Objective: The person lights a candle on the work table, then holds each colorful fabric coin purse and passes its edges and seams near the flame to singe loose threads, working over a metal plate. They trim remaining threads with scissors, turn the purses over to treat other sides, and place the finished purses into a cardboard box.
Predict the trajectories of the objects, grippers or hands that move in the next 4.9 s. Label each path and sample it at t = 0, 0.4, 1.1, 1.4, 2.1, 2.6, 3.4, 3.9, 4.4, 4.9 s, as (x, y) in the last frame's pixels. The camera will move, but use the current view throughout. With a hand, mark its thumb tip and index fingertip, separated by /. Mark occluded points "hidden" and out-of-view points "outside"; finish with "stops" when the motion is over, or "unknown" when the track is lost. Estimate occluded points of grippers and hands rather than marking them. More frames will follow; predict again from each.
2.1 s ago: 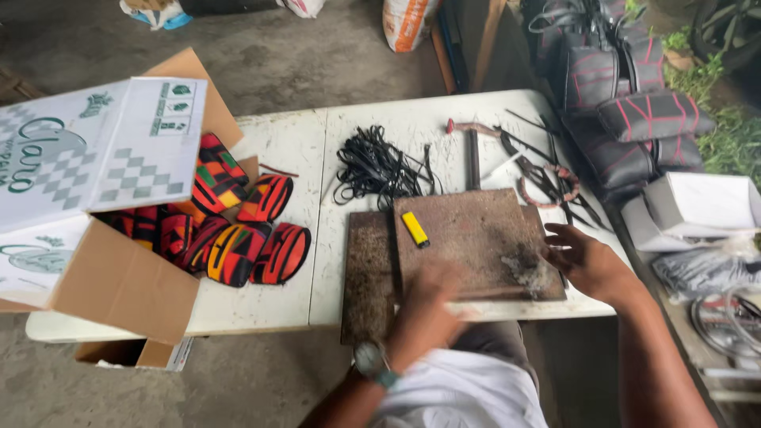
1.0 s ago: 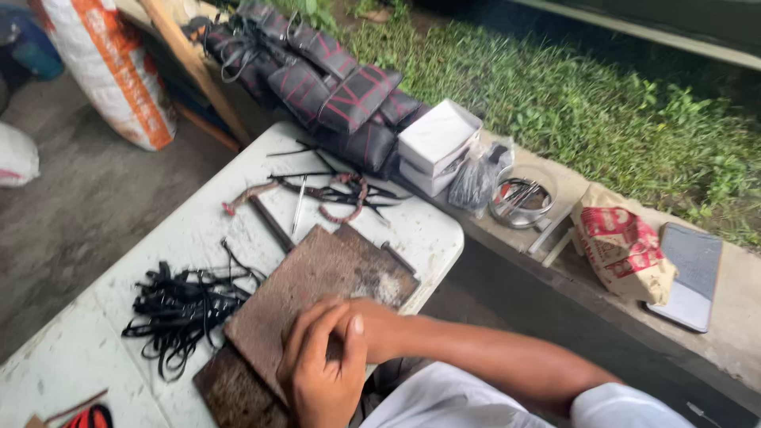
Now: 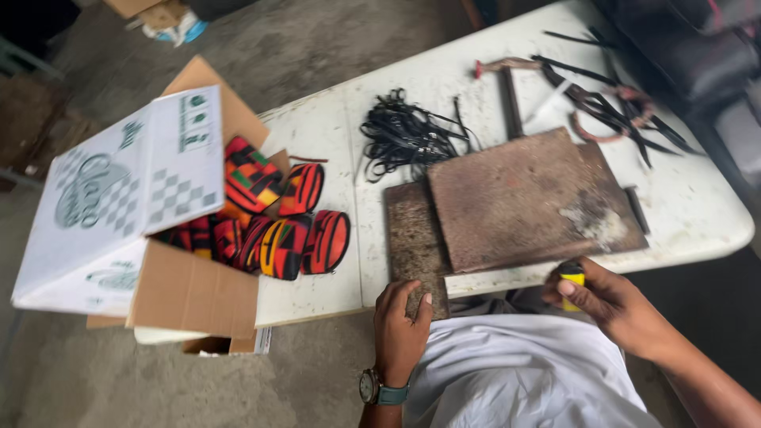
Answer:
yellow lighter: (572, 287) (612, 290) (686, 296) (666, 312) (608, 323) (629, 293) (649, 277) (640, 263) stops
white candle: hidden hidden hidden hidden hidden (382, 201) (576, 239) (588, 224) stops
left hand: (427, 297)/(417, 283) (465, 281)/(457, 265) (402, 166)/(397, 166) (380, 161)/(386, 148) (366, 167)/(356, 170) (396, 182)/(394, 177) (583, 257)/(580, 246) (601, 234)/(590, 218) stops
right hand: (572, 290)/(558, 291) (694, 313)/(684, 319) (648, 292)/(665, 284) (632, 310)/(645, 302) (575, 319)/(590, 302) (609, 299)/(611, 289) (619, 276)/(647, 279) (614, 265)/(654, 231) (612, 264)/(654, 223) (611, 264)/(650, 220)

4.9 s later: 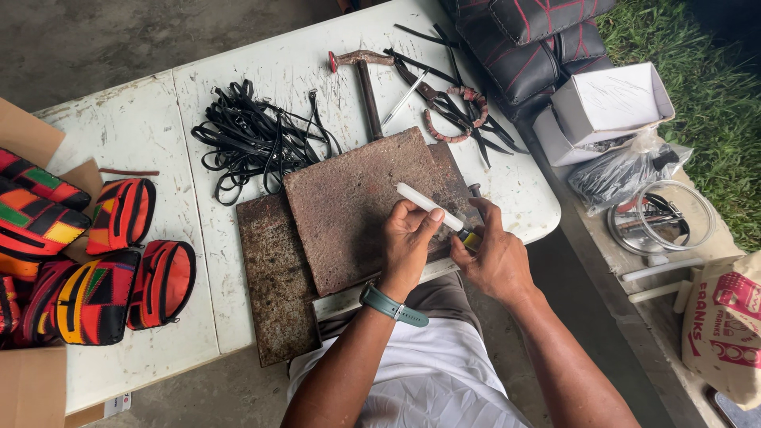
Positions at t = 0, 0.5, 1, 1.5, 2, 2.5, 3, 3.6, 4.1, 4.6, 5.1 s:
yellow lighter: (470, 239) (470, 235) (471, 234) (472, 233) (471, 229) (470, 226) (469, 223) (470, 222) (469, 224) (467, 228) (472, 234)
left hand: (439, 213)/(433, 206) (437, 210)/(434, 204) (439, 209)/(434, 202) (437, 207)/(433, 201) (437, 205)/(432, 198) (434, 204)/(433, 191) (433, 202)/(434, 186) (431, 198)/(430, 189) (434, 199)/(432, 189) (434, 199)/(430, 194) (427, 200)/(424, 196)
right hand: (452, 243)/(478, 199) (453, 239)/(478, 191) (455, 240)/(479, 188) (455, 240)/(480, 183) (455, 236)/(480, 178) (456, 235)/(476, 174) (454, 233)/(468, 172) (456, 233)/(466, 171) (455, 235)/(467, 171) (450, 244)/(468, 175) (485, 238)/(468, 230)

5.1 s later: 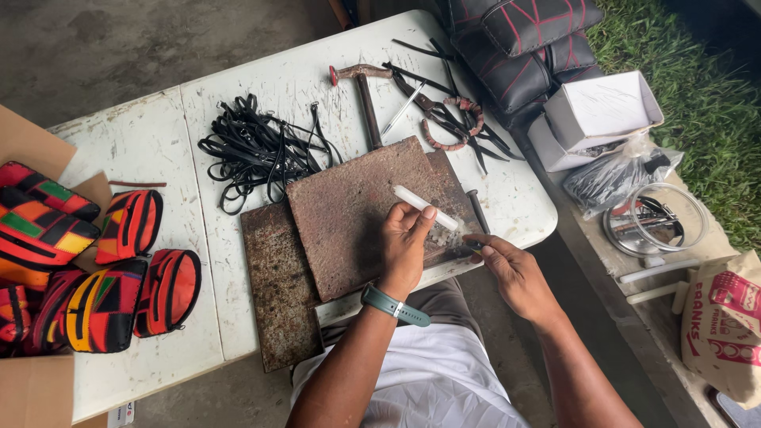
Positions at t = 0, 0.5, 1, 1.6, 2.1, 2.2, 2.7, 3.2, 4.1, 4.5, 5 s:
yellow lighter: (474, 246) (476, 246) (472, 240) (473, 239) (498, 246) (502, 248) (528, 322) (514, 303) (480, 253) stops
white candle: (426, 207) (429, 210) (433, 209) (433, 213) (427, 210) (427, 209) (427, 209) (427, 209) (433, 210) (432, 222) (431, 219)
left hand: (430, 212)/(427, 208) (434, 214)/(430, 210) (438, 213)/(435, 210) (439, 216)/(435, 207) (426, 221)/(412, 207) (408, 216)/(393, 200) (352, 233)/(341, 221) (370, 206)/(361, 205) (432, 214)/(430, 211) (427, 229)/(424, 219) (429, 226)/(425, 218)
right hand: (487, 250)/(470, 242) (457, 249)/(482, 234) (459, 248)/(491, 188) (460, 248)/(492, 185) (471, 257)/(520, 194) (474, 257)/(518, 195) (503, 310)/(499, 301) (457, 283)/(459, 281) (471, 263)/(490, 209) (469, 252)/(491, 195) (471, 258)/(491, 200)

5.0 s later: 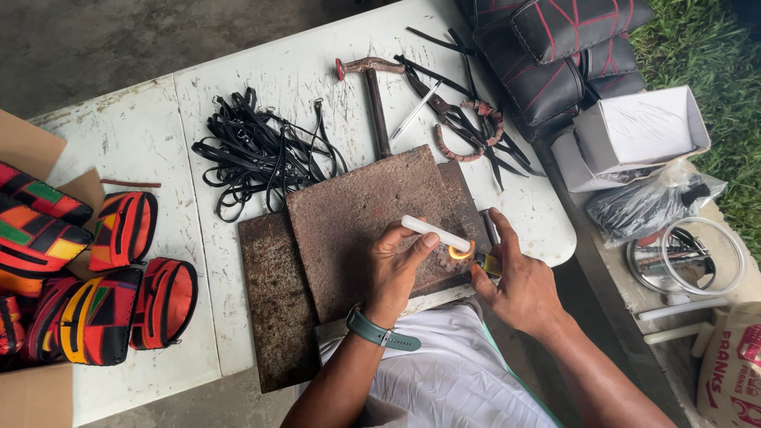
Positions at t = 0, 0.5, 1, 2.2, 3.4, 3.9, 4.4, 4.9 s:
yellow lighter: (487, 263) (488, 264) (489, 268) (538, 277) (528, 270) (523, 263) (510, 254) (506, 253)
white candle: (435, 233) (437, 234) (439, 239) (464, 254) (468, 253) (469, 253) (462, 256) (462, 255)
left hand: (433, 240)/(429, 229) (434, 241)/(431, 230) (435, 243)/(432, 234) (470, 262)/(462, 251) (473, 261)/(467, 250) (473, 260)/(466, 250) (470, 263)/(465, 250) (476, 266)/(466, 245)
right hand: (476, 274)/(501, 211) (478, 275)/(501, 212) (479, 281)/(500, 215) (526, 286)/(531, 247) (510, 280)/(524, 259) (498, 276)/(519, 244) (488, 263)/(484, 237) (487, 259)/(488, 238)

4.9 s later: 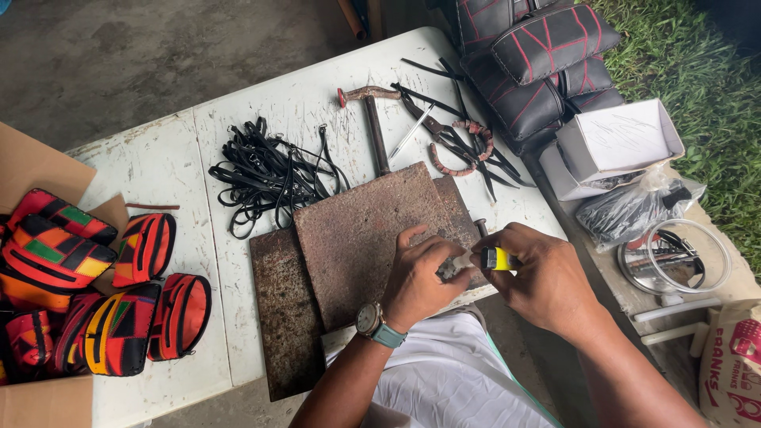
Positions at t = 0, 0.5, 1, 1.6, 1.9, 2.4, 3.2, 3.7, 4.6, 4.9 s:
yellow lighter: (498, 259) (500, 257) (505, 239) (507, 262) (502, 260) (505, 261) (522, 253) (716, 223) (711, 249) (701, 288)
left hand: (473, 274)/(462, 254) (477, 269)/(468, 246) (479, 275)/(463, 236) (424, 225)/(457, 205) (388, 226)/(433, 199) (329, 231)/(362, 194) (339, 228)/(375, 193) (340, 229)/(375, 200) (445, 421)/(471, 357) (463, 417)/(484, 353)
right hand: (481, 266)/(481, 247) (480, 266)/(487, 251) (487, 262)/(501, 230) (488, 274)/(503, 215) (483, 275)/(498, 194) (483, 275)/(498, 194) (505, 275)/(525, 195) (702, 233)/(699, 209) (683, 255)/(682, 242) (682, 268)/(692, 253)

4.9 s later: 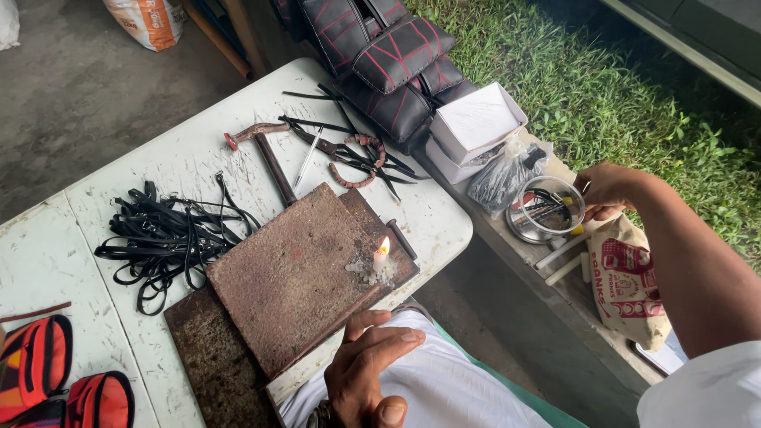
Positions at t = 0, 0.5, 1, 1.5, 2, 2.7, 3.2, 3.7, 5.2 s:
yellow lighter: (575, 226) (548, 188) (517, 144) (497, 131) (593, 196) (555, 227) (555, 227) (555, 227) hidden
clear round jar of metal tools: (545, 209) (545, 209) (542, 205) (527, 188) (530, 195) (523, 201) (523, 201) (523, 201) hidden
left hand: (394, 403)/(406, 338) (532, 349)/(523, 294) (561, 233)/(539, 220) (541, 212)/(520, 204) (526, 233)/(520, 186) (525, 253)/(520, 228) (524, 273)/(518, 254) (521, 275)/(515, 258) outside
right hand: (560, 214)/(564, 200) (559, 212)/(558, 188) (523, 151)/(527, 136) (485, 140)/(487, 122) (587, 187)/(583, 185) (530, 215)/(513, 189) (528, 201)/(526, 195) (523, 197)/(529, 190) (399, 207)/(389, 191)

